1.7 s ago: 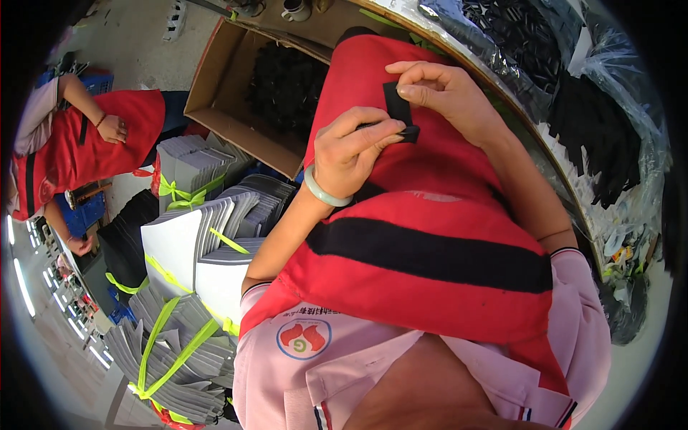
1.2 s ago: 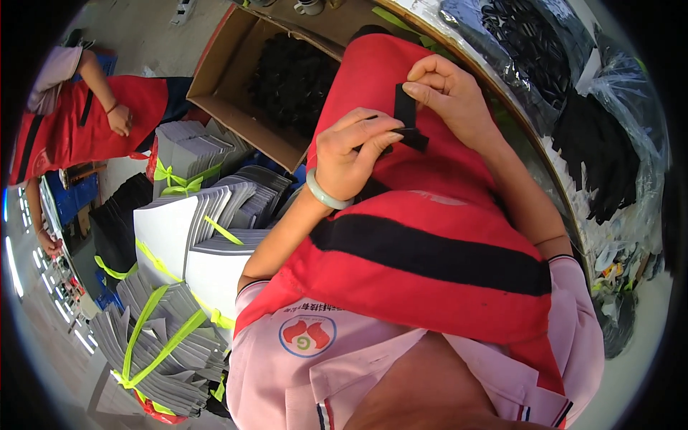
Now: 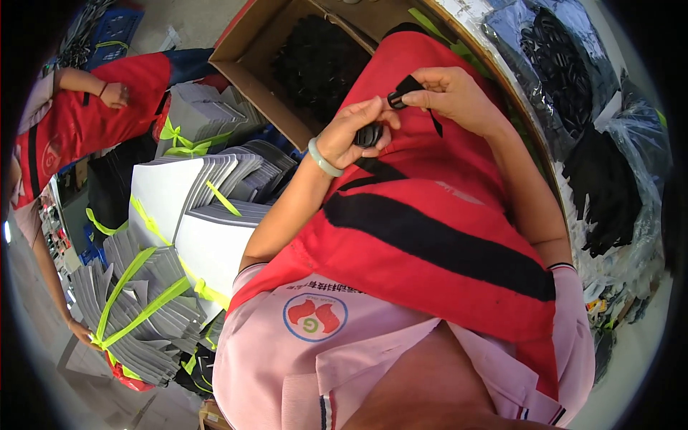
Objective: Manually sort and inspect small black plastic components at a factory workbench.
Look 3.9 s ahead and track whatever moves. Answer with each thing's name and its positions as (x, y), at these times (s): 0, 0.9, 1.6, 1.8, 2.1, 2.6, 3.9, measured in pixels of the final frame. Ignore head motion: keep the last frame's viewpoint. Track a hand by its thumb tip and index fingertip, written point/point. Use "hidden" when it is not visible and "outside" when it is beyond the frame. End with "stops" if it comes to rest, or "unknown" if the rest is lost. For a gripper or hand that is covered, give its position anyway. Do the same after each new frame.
black webbing strap: (415, 91) (425, 105) (418, 102) (416, 100) (413, 88) (402, 107) (402, 130)
black plastic buckle: (394, 101) (386, 75) (395, 78) (405, 86) (395, 79) (394, 86) (403, 147)
handful of black plastic buckles: (368, 135) (370, 119) (370, 103) (378, 127) (377, 116) (376, 124) hidden
left hand: (379, 101)/(399, 108) (381, 85)/(388, 86) (393, 92)/(390, 82) (395, 93)/(396, 87) (392, 81)/(395, 79) (391, 93)/(386, 83) (393, 150)/(397, 140)
right hand: (409, 101)/(400, 98) (421, 86)/(417, 97) (419, 80)/(411, 88) (418, 80)/(411, 81) (425, 86)/(425, 84) (405, 103)/(417, 118) (409, 102)/(412, 97)

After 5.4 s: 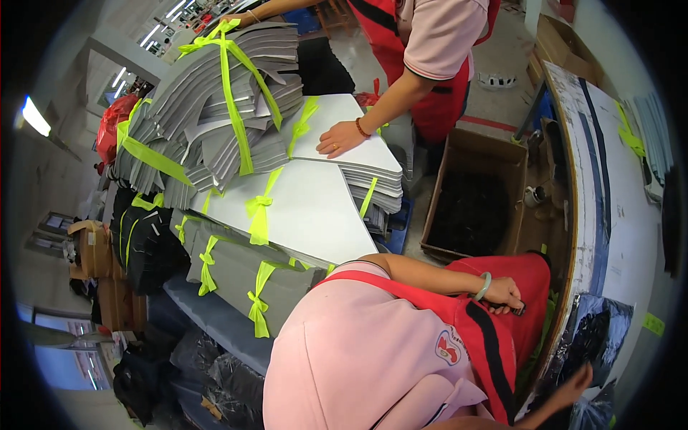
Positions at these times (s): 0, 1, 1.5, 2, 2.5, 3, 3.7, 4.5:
black webbing strap: hidden hidden hidden hidden hidden hidden (516, 294) (534, 294)
black plastic buckle: (519, 311) (521, 303) (520, 301) (521, 301) (543, 312) hidden hidden (519, 262)
left hand: (521, 308)/(512, 314) (521, 299)/(515, 305) (522, 297)/(514, 304) (522, 298)/(516, 305) (540, 312)/(536, 319) (524, 318)/(522, 318) (163, 151)/(170, 157) (517, 259)/(510, 270)
right hand: (578, 377)/(582, 373) (547, 421)/(548, 422) (559, 427)/(561, 427) (571, 426)/outside (559, 341)/(562, 338) (527, 305)/(524, 303) (522, 288)/(520, 289) (541, 288)/(536, 285)

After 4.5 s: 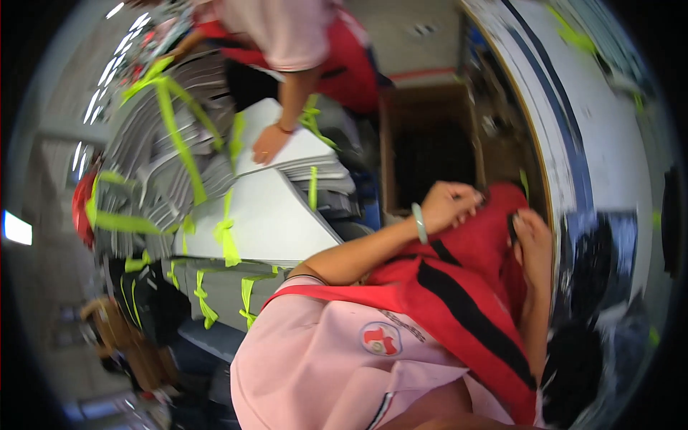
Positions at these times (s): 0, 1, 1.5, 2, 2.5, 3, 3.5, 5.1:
black webbing strap: (512, 228) (489, 233) (486, 232) (481, 229) (496, 212) (481, 217) (483, 219) hidden
black plastic buckle: (482, 198) (486, 206) (487, 212) (485, 215) (484, 201) (485, 204) (480, 228) hidden
left hand: (478, 196)/(475, 209) (481, 214)/(488, 206) (478, 218)/(486, 210) (476, 220)/(484, 211) (483, 199)/(483, 202) (479, 210)/(484, 204) (474, 227)/(481, 225) (467, 206)/(476, 217)
right hand: (517, 219)/(511, 216) (500, 211)/(492, 219) (504, 209)/(500, 200) (497, 212)/(488, 209) (507, 209)/(504, 204) (502, 208)/(495, 213) (496, 215)/(492, 216) (485, 218)/(480, 220)

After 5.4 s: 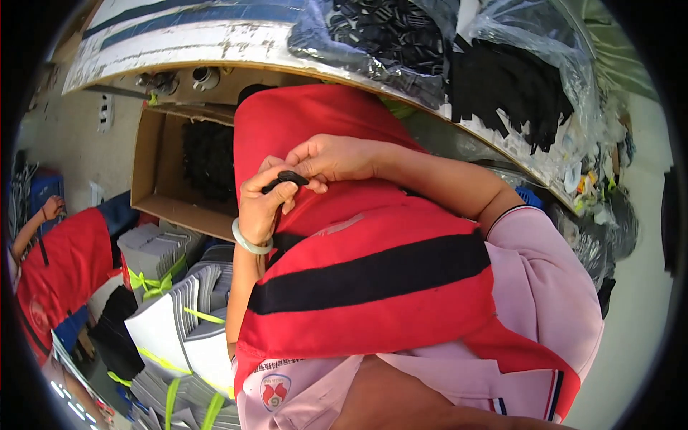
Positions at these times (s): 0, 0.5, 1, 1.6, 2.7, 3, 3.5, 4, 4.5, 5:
black webbing strap: hidden (464, 47) (348, 171) (318, 170) (286, 148) (294, 163) (285, 169) (276, 162) hidden hidden
black plastic buckle: (290, 177) (283, 163) (281, 146) (270, 149) (270, 146) (275, 151) (289, 171) (287, 183) hidden hidden
handful of black plastic buckles: (269, 206) (280, 193) (263, 176) (254, 182) hidden hidden hidden hidden hidden (262, 187)
left hand: (293, 184)/(293, 167) (277, 166)/(285, 169) (285, 159)/(286, 159) (277, 161)/(270, 157) (266, 153)/(272, 148) (273, 159)/(273, 153) (284, 180)/(284, 170) (277, 193)/(278, 184) (238, 176)/(253, 163) (248, 161)/(271, 151)
right hand: (293, 171)/(293, 181) (461, 47)/(466, 38) (314, 142)/(318, 146) (284, 154)/(292, 163) (288, 142)/(284, 139) (291, 154)/(300, 156) (288, 156)/(287, 157) (276, 150)/(274, 136) (275, 191)/(267, 189) (288, 175)/(296, 181)

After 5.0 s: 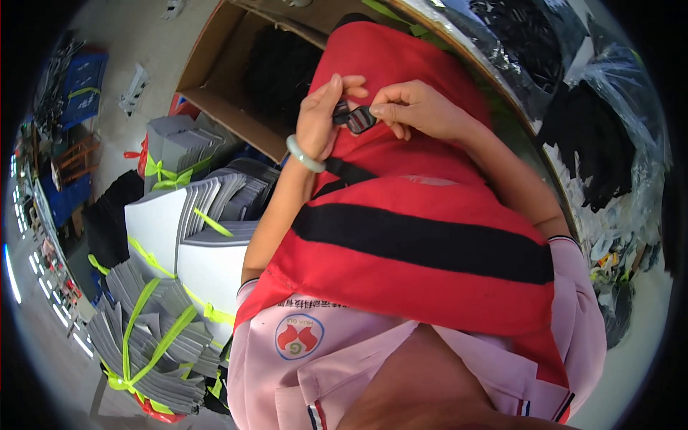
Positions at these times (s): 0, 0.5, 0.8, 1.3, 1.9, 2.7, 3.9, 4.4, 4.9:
black webbing strap: hidden hidden hidden hidden hidden (564, 178) (428, 116) (415, 122) (400, 105)
black plastic buckle: (361, 119) (361, 91) (372, 88) (371, 90) (374, 95) (379, 97) (389, 88) (383, 94) (386, 84)
handful of black plastic buckles: (341, 113) (351, 118) (360, 115) (360, 117) (361, 123) hidden hidden (367, 120) hidden
left hand: (338, 80)/(365, 82) (363, 97)/(368, 95) (369, 89)/(376, 96) (367, 91)/(374, 98) (373, 97)/(379, 105) (379, 100)/(383, 107) (387, 104)/(384, 95) (375, 85)/(386, 90) (383, 86)/(387, 83)
right hand: (376, 111)/(380, 122) (481, 89)/(479, 92) (571, 108)/(572, 93) (566, 102)/(567, 90) (568, 83)/(568, 83) (559, 151)/(570, 157) (403, 85)/(399, 70) (391, 92)/(388, 83) (404, 94)/(407, 95)

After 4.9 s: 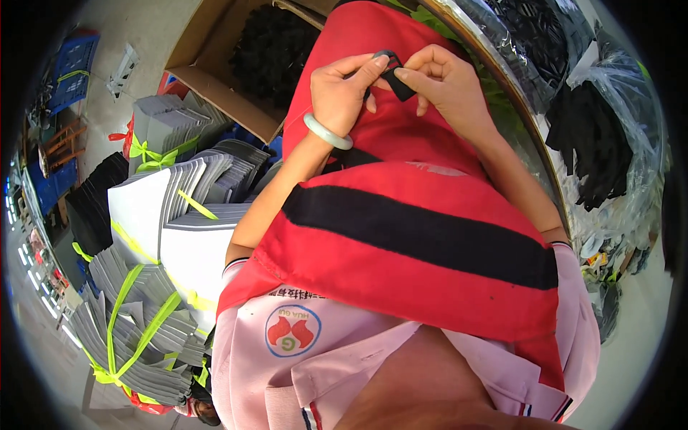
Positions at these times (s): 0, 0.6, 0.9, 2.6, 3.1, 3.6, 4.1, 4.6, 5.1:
black plastic buckle: (386, 61) (395, 87) (396, 92) hidden hidden hidden hidden hidden hidden
black webbing strap: hidden hidden hidden hidden (386, 50) (388, 80) (396, 78) (386, 84) (371, 73)
black plastic buckle: hidden hidden hidden hidden (344, 45) (336, 50) (350, 50) (350, 53) (361, 53)
left hand: (382, 62)/(386, 60) (391, 95)/(397, 82) (388, 96)/(394, 85) (379, 53)/(369, 50) (351, 52)/(359, 60) (340, 66)/(346, 63) (352, 68)/(351, 57) (339, 61)/(353, 60) (351, 60)/(350, 48)
right hand: (404, 71)/(407, 73) (404, 73)/(400, 74) (408, 61)/(404, 62) (584, 35)/(592, 32) (383, 42)/(383, 45) (351, 51)/(357, 70) (367, 42)/(366, 61) (364, 52)/(360, 45) (373, 59)/(380, 70)

